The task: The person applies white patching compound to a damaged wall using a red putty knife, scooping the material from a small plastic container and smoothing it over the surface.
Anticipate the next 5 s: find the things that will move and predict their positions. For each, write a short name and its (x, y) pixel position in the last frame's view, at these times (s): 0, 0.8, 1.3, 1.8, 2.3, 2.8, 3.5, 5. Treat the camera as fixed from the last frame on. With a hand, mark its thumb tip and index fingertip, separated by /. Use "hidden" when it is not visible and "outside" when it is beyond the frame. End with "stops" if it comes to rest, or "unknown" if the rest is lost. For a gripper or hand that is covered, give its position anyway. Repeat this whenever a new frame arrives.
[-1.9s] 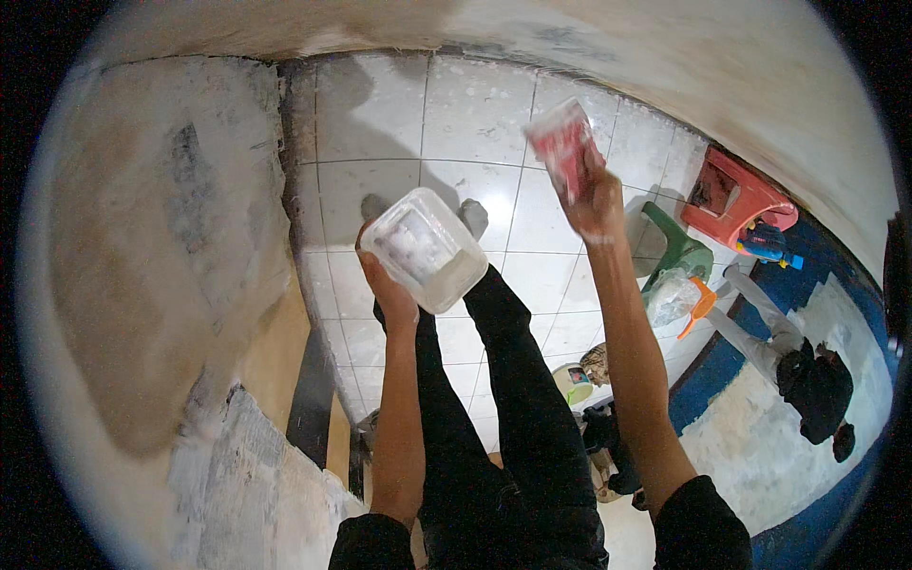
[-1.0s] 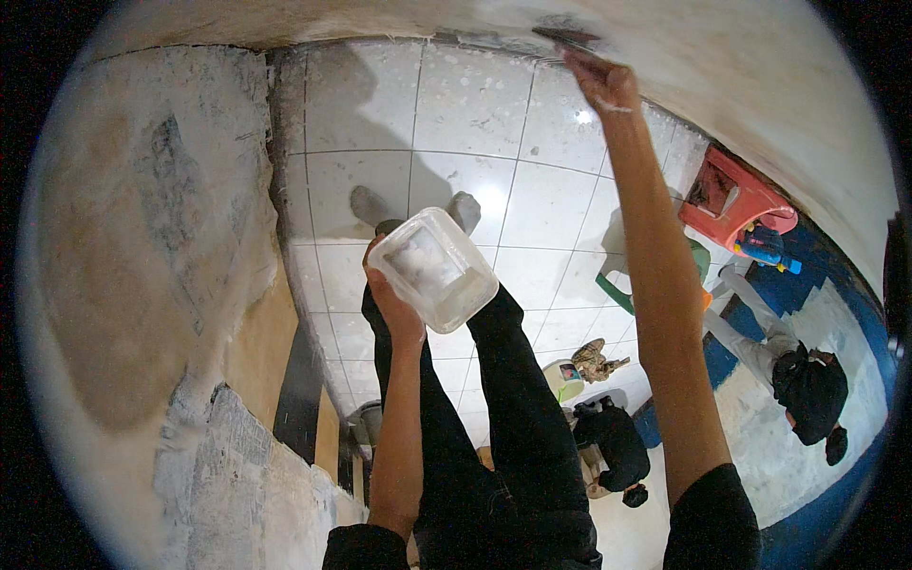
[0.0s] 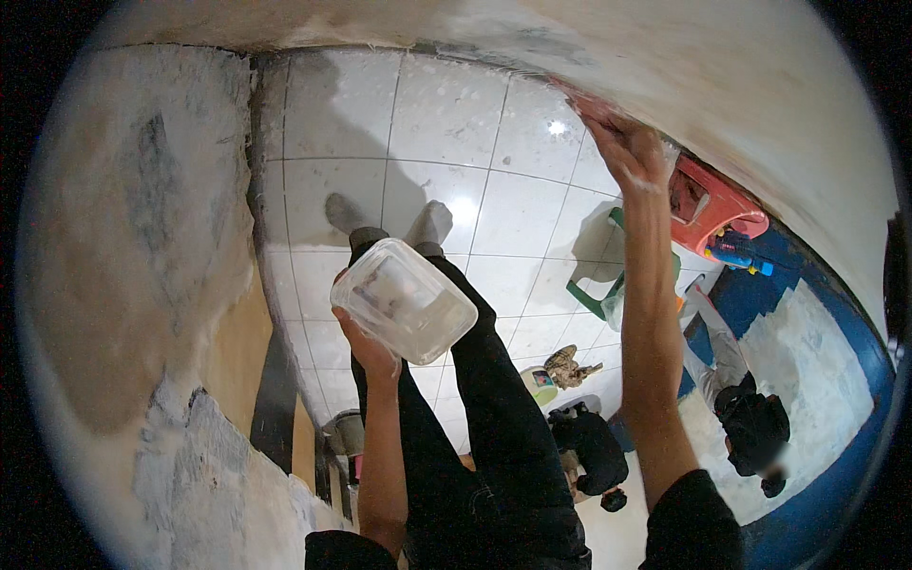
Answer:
clear plastic container: (405, 301) (399, 312) (391, 320) (396, 322) (397, 335) (459, 423) (559, 568) (694, 395)
red putty knife: (591, 110) (655, 74) (676, 84) (743, 122) (678, 43) (786, 459) outside (696, 396)
left hand: (333, 309)/(354, 273) (329, 319)/(345, 283) (316, 331)/(336, 291) (323, 330)/(340, 291) (320, 344)/(340, 297) (333, 431)/(386, 367) outside/(563, 566) (713, 378)/(703, 361)
right hand: (623, 99)/(608, 82) (701, 80)/(674, 59) (677, 106)/(667, 81) (750, 137)/(722, 95) (737, 63)/(713, 38) (801, 492)/(817, 443) outside (711, 423)/(714, 420)

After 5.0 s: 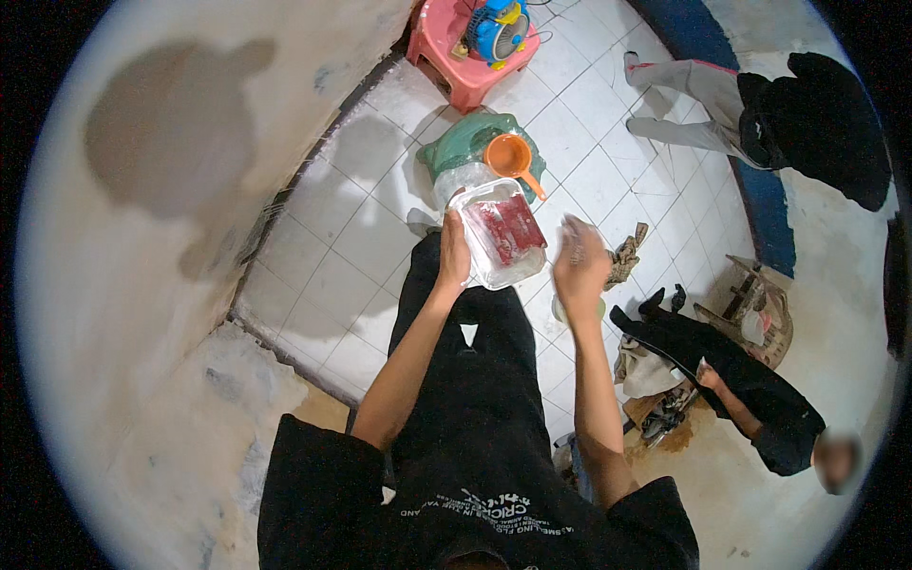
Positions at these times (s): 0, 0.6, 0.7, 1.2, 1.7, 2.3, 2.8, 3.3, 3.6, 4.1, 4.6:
clear plastic container: (496, 235) (459, 221) (466, 220) (483, 188) (491, 185) (493, 185) (494, 184) (496, 184) (497, 184) (497, 186) (477, 233)
red putty knife: (507, 229) (465, 216) (472, 215) (488, 182) (493, 180) (496, 180) (497, 180) (499, 178) (499, 180) (500, 181) (483, 228)
orange water dipper: (509, 157) (504, 160) (507, 158) (540, 155) (538, 157) (538, 157) (537, 157) (540, 157) (539, 156) (545, 156) (513, 151)
left hand: (445, 215)/(457, 201) (422, 215)/(438, 208) (428, 215)/(444, 207) (445, 187)/(460, 179) (455, 184)/(470, 175) (456, 185)/(473, 175) (458, 184)/(476, 175) (459, 183)/(476, 174) (461, 183)/(478, 175) (461, 187)/(475, 179) (437, 232)/(451, 221)
right hand: (565, 233)/(572, 223) (525, 176)/(526, 191) (525, 175)/(528, 193) (560, 186)/(563, 195) (559, 191)/(565, 195) (563, 189)/(569, 194) (559, 189)/(570, 195) (561, 188)/(570, 193) (562, 186)/(569, 193) (565, 186)/(570, 197) (531, 165)/(535, 181)

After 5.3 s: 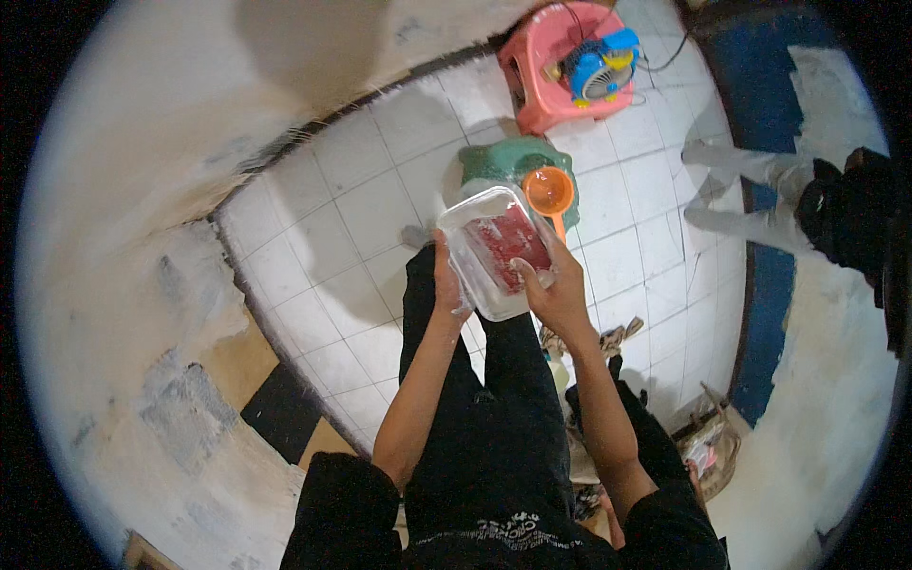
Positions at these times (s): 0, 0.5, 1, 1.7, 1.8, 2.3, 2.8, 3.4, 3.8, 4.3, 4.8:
clear plastic container: (494, 254) (343, 276) (181, 316) (125, 288) (120, 274) (112, 274) (92, 281) (82, 270) (87, 282) stops
red putty knife: (507, 248) (296, 327) (156, 347) (106, 307) (108, 297) (85, 290) (58, 273) (64, 301) (60, 290) (76, 305) (73, 301)
left hand: (432, 234)/(469, 219) (266, 286)/(308, 221) (159, 325)/(156, 282) (120, 316)/(116, 270) (119, 309)/(114, 270) (99, 291)/(103, 245) (78, 281)/(80, 245) (78, 282)/(74, 254) (81, 290)/(76, 255) (87, 293)/(78, 265) (82, 297)/(84, 259)
right hand: (528, 256)/(543, 219) (346, 321)/(295, 269) (165, 354)/(144, 333) (114, 312)/(100, 299) (118, 310)/(106, 293) (89, 294)/(84, 283) (59, 278)/(59, 271) (63, 300)/(58, 290) (62, 297)/(61, 289) (72, 304)/(71, 296) (73, 305)/(68, 295)

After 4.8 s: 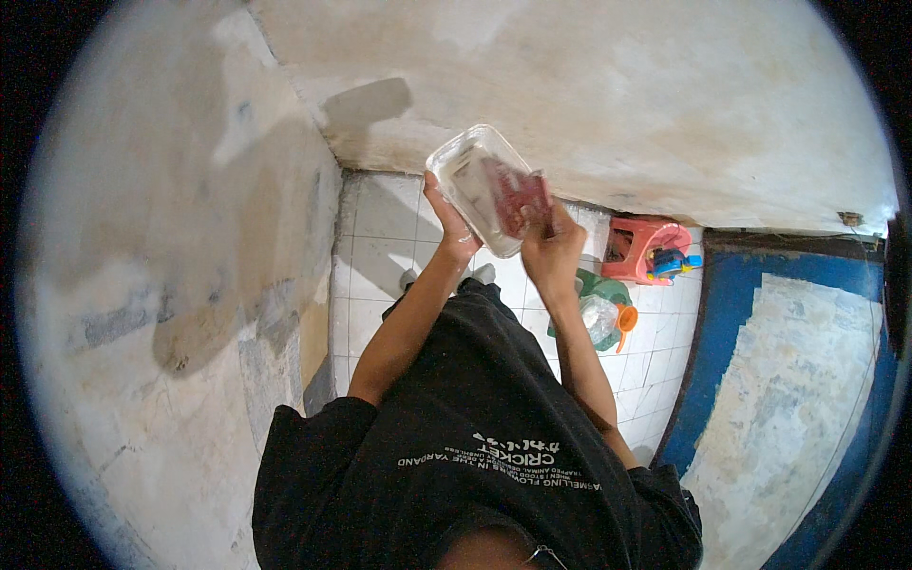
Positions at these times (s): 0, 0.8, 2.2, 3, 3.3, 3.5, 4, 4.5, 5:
clear plastic container: (484, 190) (484, 206) (466, 206) (473, 211) (470, 214) (471, 215) (480, 220) stops
red putty knife: (514, 198) (491, 202) (457, 210) (469, 209) (479, 204) (482, 207) (478, 220) (474, 222) (503, 216)
left hand: (422, 171)/(474, 152) (429, 179)/(483, 166) (403, 186)/(456, 167) (418, 184)/(470, 171) (419, 184)/(473, 173) (416, 187)/(473, 174) (420, 192)/(477, 179) (426, 194)/(480, 182) (427, 196)/(483, 179)
right hand: (533, 211)/(532, 194) (508, 213)/(506, 201) (481, 212)/(480, 198) (489, 214)/(489, 205) (491, 215)/(490, 200) (493, 218)/(489, 200) (492, 222)/(492, 210) (493, 229)/(493, 217) (510, 224)/(515, 210)

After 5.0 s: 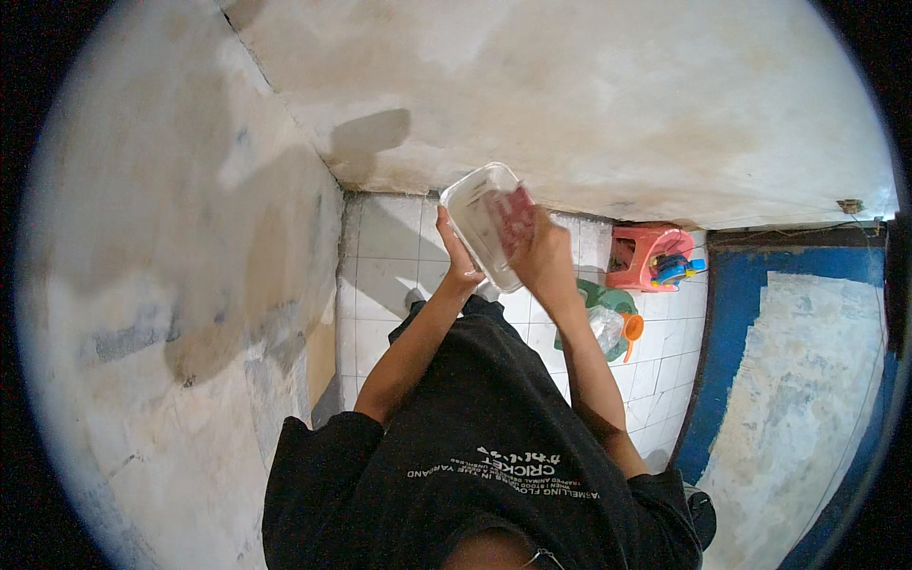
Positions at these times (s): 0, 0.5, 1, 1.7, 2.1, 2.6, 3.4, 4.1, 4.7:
clear plastic container: (486, 227) (484, 221) (488, 218) (488, 238) (494, 238) (497, 246) (491, 237) stops
red putty knife: (510, 221) (486, 211) (483, 205) (492, 183) (486, 180) (474, 190) (506, 206) (511, 181) (470, 180)
left hand: (434, 206)/(488, 189) (423, 220)/(465, 192) (427, 216)/(462, 192) (429, 215)/(472, 192) (434, 212)/(480, 193) (441, 210)/(484, 195) (436, 210)/(482, 189) (435, 205)/(482, 185) (433, 191)/(484, 171)
right hand: (517, 228)/(521, 214) (506, 251)/(492, 218) (496, 245)/(485, 212) (517, 204)/(507, 190) (509, 190)/(507, 181) (489, 204)/(496, 190) (514, 234)/(505, 213) (527, 193)/(529, 182) (474, 192)/(485, 175)

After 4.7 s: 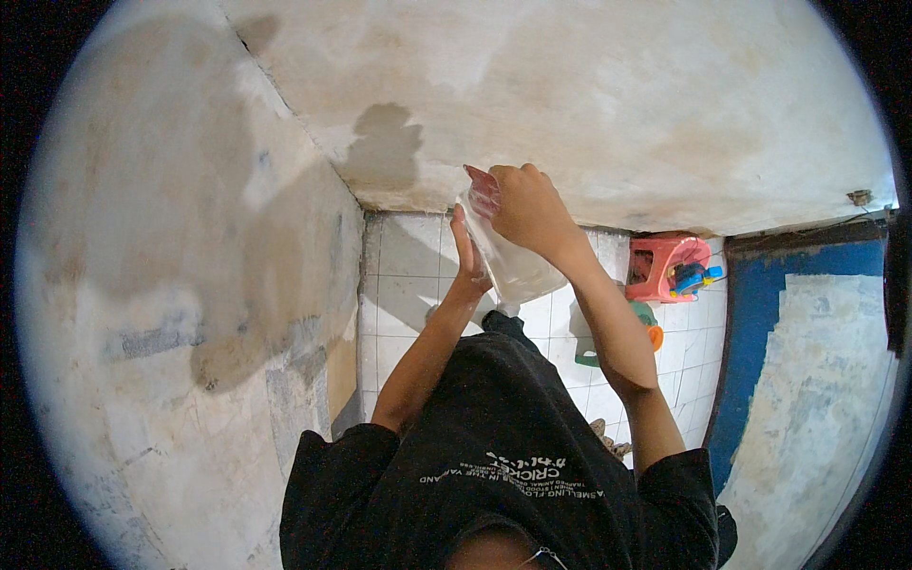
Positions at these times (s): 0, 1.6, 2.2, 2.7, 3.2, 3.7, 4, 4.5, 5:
clear plastic container: (513, 248) (492, 243) (479, 240) (478, 247) (495, 246) (499, 248) (496, 248) stops
red putty knife: (483, 194) (504, 222) (490, 232) (499, 235) (498, 244) (501, 243) (489, 246) stops
left hand: (449, 206)/(497, 186) (431, 203)/(484, 187) (429, 217)/(476, 197) (423, 227)/(466, 203) (439, 227)/(488, 207) (446, 230)/(490, 211) (440, 229)/(483, 209) (440, 227)/(485, 206) (432, 227)/(479, 205)
right hand: (488, 204)/(498, 188) (519, 226)/(518, 206) (504, 246)/(504, 227) (515, 239)/(522, 231) (517, 248)/(518, 235) (514, 253)/(519, 238) (507, 254)/(510, 237) (507, 247)/(509, 237) (500, 252)/(505, 228)

